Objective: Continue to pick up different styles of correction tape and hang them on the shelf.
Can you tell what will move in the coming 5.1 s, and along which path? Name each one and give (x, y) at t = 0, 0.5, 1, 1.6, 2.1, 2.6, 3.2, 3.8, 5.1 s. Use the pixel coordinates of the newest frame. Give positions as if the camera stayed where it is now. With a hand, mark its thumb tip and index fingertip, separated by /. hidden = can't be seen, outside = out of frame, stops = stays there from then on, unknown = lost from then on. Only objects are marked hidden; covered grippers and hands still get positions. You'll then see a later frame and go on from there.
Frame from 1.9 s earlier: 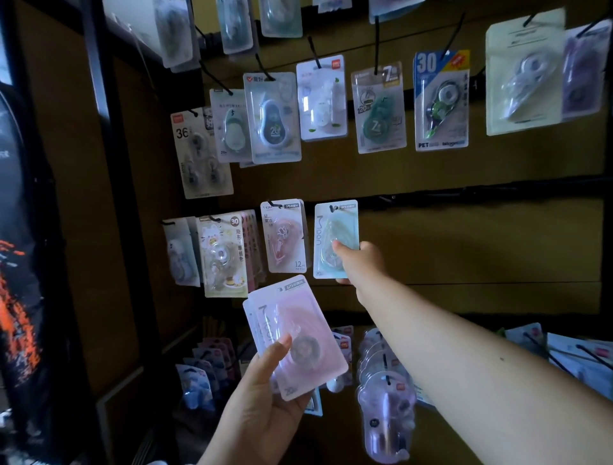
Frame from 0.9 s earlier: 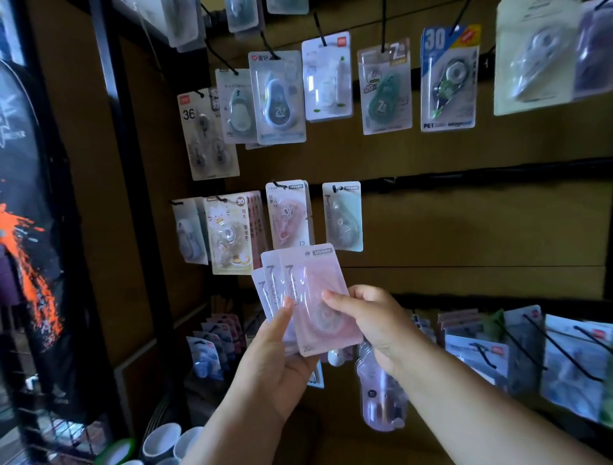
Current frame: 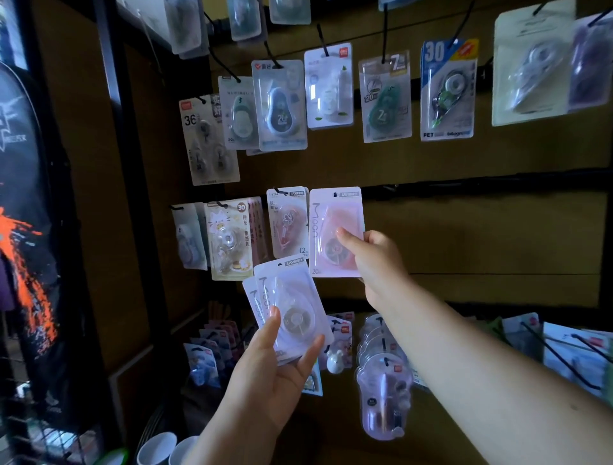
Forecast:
pink correction tape pack: (337, 232) (340, 225) (347, 223) (347, 223) hidden hidden hidden hidden hidden
lavender correction tape pack: (294, 308) (296, 307) (301, 308) (325, 303) (341, 232) (335, 232) (340, 227) (347, 228) hidden
lavender correction tape pack: (257, 305) (259, 306) (262, 303) (279, 301) (292, 308) (295, 314) (292, 320) (307, 312) (337, 228)
left hand: (285, 305)/(299, 309) (286, 308)/(300, 310) (287, 307)/(303, 307) (300, 305)/(314, 310) (290, 308)/(300, 309) (291, 313)/(301, 313) (289, 320)/(298, 318) (305, 317)/(316, 317) (297, 354)/(297, 361)
right hand: (338, 225)/(343, 236) (338, 219)/(351, 235) (328, 263)/(331, 292) (326, 292)/(341, 312) (342, 223)/(353, 240) (334, 223)/(347, 237) (341, 230)/(353, 247) (307, 307)/(324, 322) (336, 224)/(346, 242)

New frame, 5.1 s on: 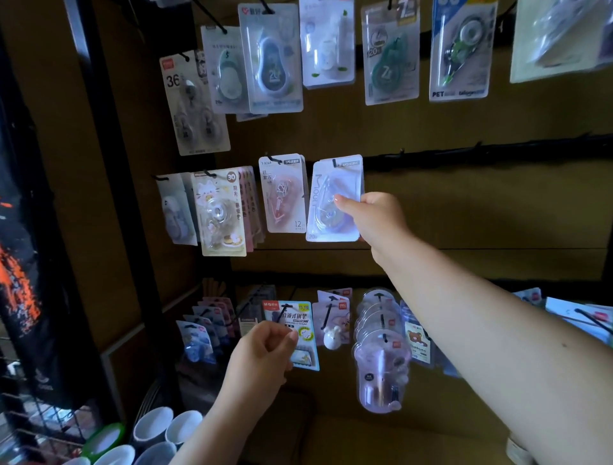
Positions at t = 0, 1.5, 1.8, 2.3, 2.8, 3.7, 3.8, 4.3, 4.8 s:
left hand: (293, 331)/(293, 338) (343, 414)/(341, 425) (372, 442)/(367, 452) outside outside outside outside outside outside
right hand: (334, 193)/(346, 213) (387, 372)/(393, 392) (410, 421)/(421, 447) outside outside outside outside outside outside

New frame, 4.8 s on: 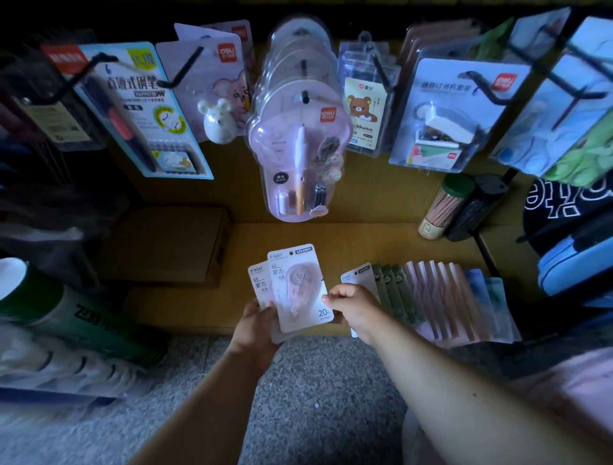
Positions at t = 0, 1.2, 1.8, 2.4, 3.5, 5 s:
pink 20m correction tape on white card: (265, 297) (261, 293) (251, 294) (257, 315) (162, 208) hidden
pink 20m correction tape on white card: (300, 288) (291, 301) (265, 292) (272, 310) (261, 190) hidden
yellow 20m correction tape on white card: (361, 284) (353, 291) (309, 282) (327, 305) (444, 214) hidden
left hand: (275, 303)/(276, 296) (295, 306)/(284, 300) (290, 309)/(279, 298) (316, 355)/(297, 319) (364, 307)/(353, 200) unknown
right hand: (320, 299)/(326, 304) (371, 295)/(374, 302) (336, 295)/(341, 298) (326, 310)/(328, 311) (515, 239)/(445, 217) unknown

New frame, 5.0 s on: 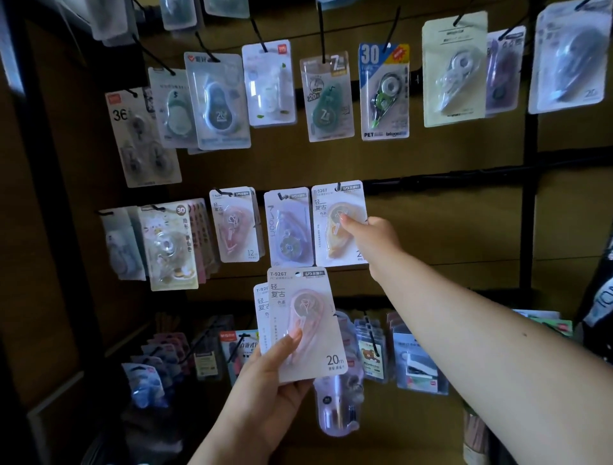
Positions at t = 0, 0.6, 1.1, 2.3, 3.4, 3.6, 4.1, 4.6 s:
pink 20m correction tape on white card: (262, 316) (263, 316) (296, 327) (301, 326) (323, 297) (336, 256) (338, 223) (344, 222)
pink 20m correction tape on white card: (306, 324) (310, 320) (343, 296) (340, 223) (346, 219) (346, 219) hidden hidden
left hand: (306, 337)/(308, 314) (309, 336)/(307, 315) (318, 332)/(320, 315) (301, 324)/(312, 317) (328, 319)/(340, 307) (322, 315)/(327, 321) (304, 342)/(310, 344) (300, 360)/(302, 357)
right hand: (342, 210)/(347, 225) (335, 271)/(343, 295) (337, 283)/(344, 284) (339, 210)/(354, 218) (323, 291)/(326, 293) (336, 250)/(341, 252) (340, 213)/(344, 218) (349, 215)/(352, 224)

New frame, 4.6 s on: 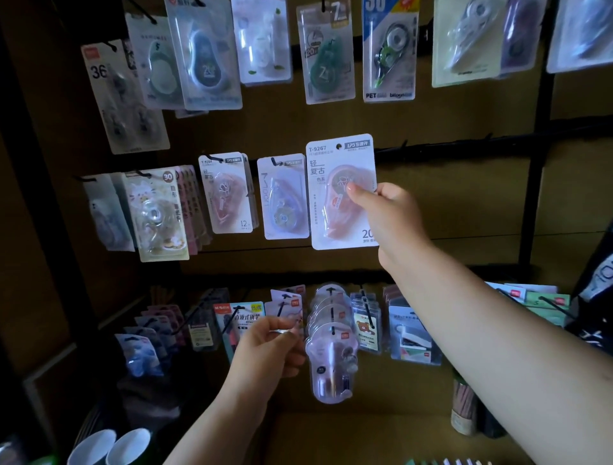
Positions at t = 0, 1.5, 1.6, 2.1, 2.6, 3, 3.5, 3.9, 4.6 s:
left hand: (294, 331)/(296, 328) (295, 328)/(298, 322) (295, 330)/(298, 325) (307, 386)/(312, 381) (347, 435)/(346, 433) (359, 459)/(364, 457) outside outside outside
right hand: (347, 181)/(351, 192) (345, 235)/(351, 252) (345, 252)/(353, 272) (355, 338)/(364, 352) (382, 411)/(399, 432) (411, 442)/(428, 461) outside outside outside

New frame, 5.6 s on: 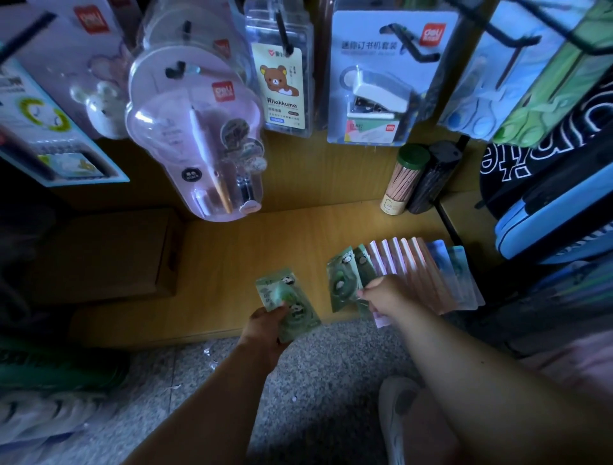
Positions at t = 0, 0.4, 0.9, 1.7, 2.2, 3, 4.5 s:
green panda correction tape pack: (287, 305) (267, 297) (265, 283) (269, 288) (253, 293) (230, 308) hidden
green panda correction tape pack: (344, 279) (299, 281) (293, 285) (296, 293) (279, 295) (254, 299) (252, 103)
green panda correction tape pack: (366, 266) (366, 266) (359, 277) (362, 280) (328, 248) (295, 256) (364, 98)
left hand: (289, 306)/(289, 307) (276, 300)/(285, 295) (302, 289)/(300, 282) (304, 295)/(302, 290) (288, 294)/(282, 293) (278, 323)/(279, 298) (231, 127)/(289, 88)
right hand: (355, 292)/(362, 302) (329, 297)/(332, 301) (343, 270)/(346, 287) (381, 292)/(384, 298) (351, 269)/(354, 267) (343, 308)/(353, 310) (537, 134)/(423, 98)

